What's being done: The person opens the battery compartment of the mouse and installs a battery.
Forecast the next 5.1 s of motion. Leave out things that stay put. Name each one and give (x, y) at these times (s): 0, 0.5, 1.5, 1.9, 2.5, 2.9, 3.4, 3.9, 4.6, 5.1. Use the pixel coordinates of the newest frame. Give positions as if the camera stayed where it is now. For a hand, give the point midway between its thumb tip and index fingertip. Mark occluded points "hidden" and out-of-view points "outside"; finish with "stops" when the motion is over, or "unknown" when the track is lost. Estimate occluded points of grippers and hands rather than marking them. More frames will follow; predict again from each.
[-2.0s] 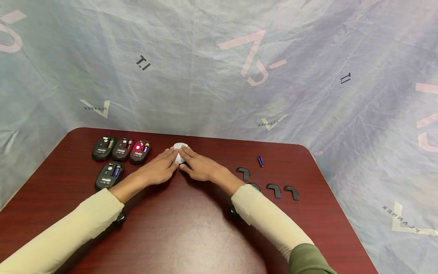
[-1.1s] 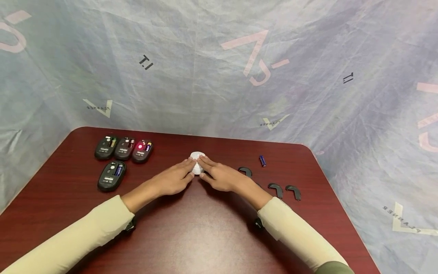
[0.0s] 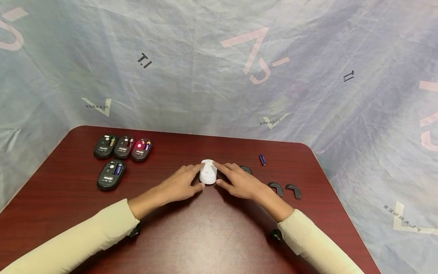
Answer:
white battery cover: hidden hidden hidden (210, 163) (209, 161) (208, 163) (207, 159) (221, 151) (231, 173) (229, 174)
left hand: (205, 175) (204, 176) (205, 169) (207, 162) stops
right hand: (215, 173) (213, 176) (212, 168) (212, 166) (211, 162) (207, 165) (208, 162) (221, 152) (231, 172) (233, 172)

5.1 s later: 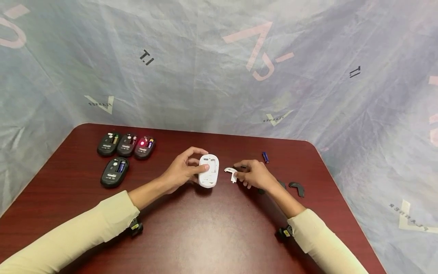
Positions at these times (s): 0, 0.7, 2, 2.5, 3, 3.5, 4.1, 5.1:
blue battery: (266, 157) (266, 157) (263, 155) (255, 156) (244, 157) (231, 160) (221, 161) (213, 166)
right hand: (235, 170) (265, 153) (262, 155) (254, 153) (244, 154) (230, 156) (219, 158) (212, 164)

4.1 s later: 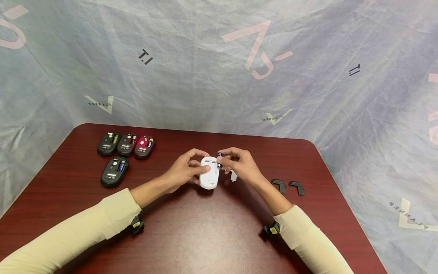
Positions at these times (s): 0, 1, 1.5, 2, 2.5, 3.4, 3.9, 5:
white wireless mouse: (209, 173) (207, 172) (206, 171) (205, 173) (204, 175) (197, 175) (184, 174) (154, 171)
blue battery: (220, 160) (212, 165) (211, 166) (210, 168) (208, 171) (202, 170) (188, 169) (158, 165)
left hand: (209, 163) (208, 162) (208, 159) (208, 160) (207, 163) (198, 165) (182, 166) (149, 164)
right hand: (219, 157) (211, 163) (214, 158) (213, 160) (211, 163) (202, 163) (191, 169) (162, 171)

